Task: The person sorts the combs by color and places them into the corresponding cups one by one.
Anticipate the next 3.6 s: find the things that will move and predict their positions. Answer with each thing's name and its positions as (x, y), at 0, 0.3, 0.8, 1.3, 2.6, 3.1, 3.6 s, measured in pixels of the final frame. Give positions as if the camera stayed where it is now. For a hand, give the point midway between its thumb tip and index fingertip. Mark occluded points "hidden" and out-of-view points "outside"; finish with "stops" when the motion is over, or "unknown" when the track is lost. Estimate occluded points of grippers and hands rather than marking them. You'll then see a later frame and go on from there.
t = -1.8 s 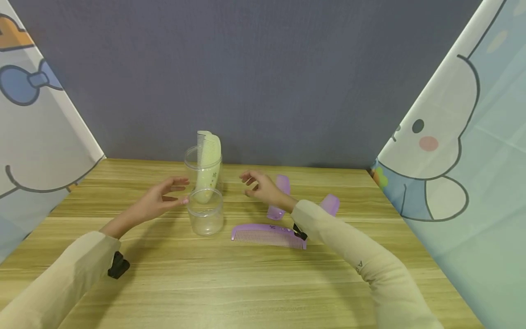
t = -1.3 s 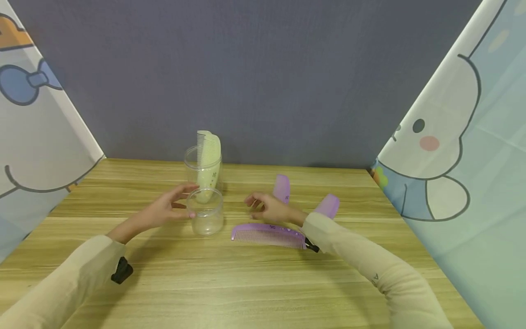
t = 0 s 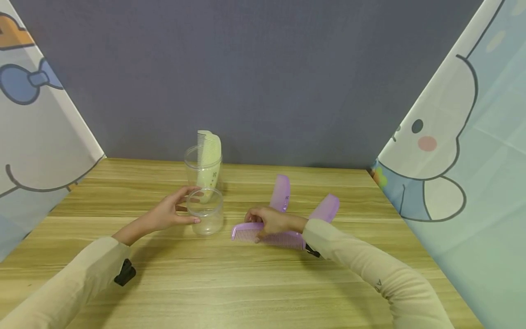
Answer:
purple comb: (269, 235) (268, 235) (268, 235) (269, 229) (244, 165) (232, 150) (221, 159)
right hand: (248, 236) (247, 236) (248, 232) (248, 222) (242, 144) (235, 130) (225, 138)

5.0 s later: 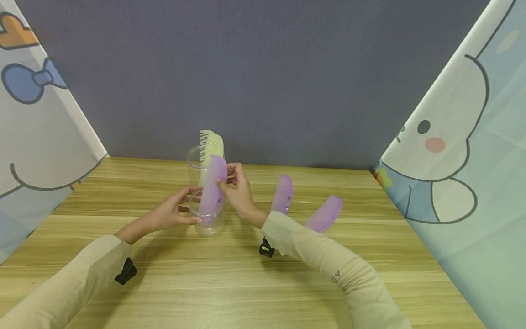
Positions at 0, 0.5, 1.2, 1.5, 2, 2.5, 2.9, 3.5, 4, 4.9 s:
right hand: (216, 175) (217, 177) (219, 179) (220, 179) (227, 176) (247, 175) (265, 177) (281, 177) stops

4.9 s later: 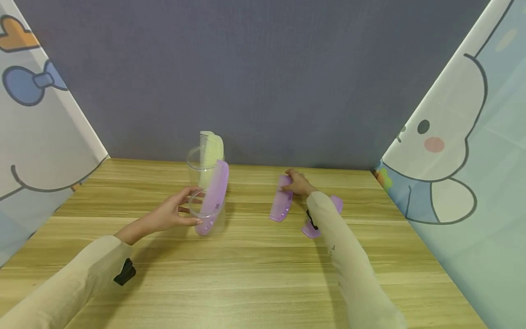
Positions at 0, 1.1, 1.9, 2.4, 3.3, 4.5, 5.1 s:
purple comb: (282, 198) (282, 199) (283, 195) (282, 194) (281, 189) (264, 172) (252, 164)
right hand: (283, 182) (283, 180) (286, 174) (289, 169) (285, 160) (274, 141) (262, 128)

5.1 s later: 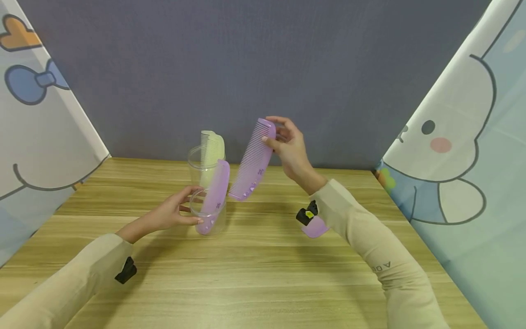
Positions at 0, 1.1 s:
purple comb: (254, 160) (220, 178)
right hand: (263, 127) (226, 147)

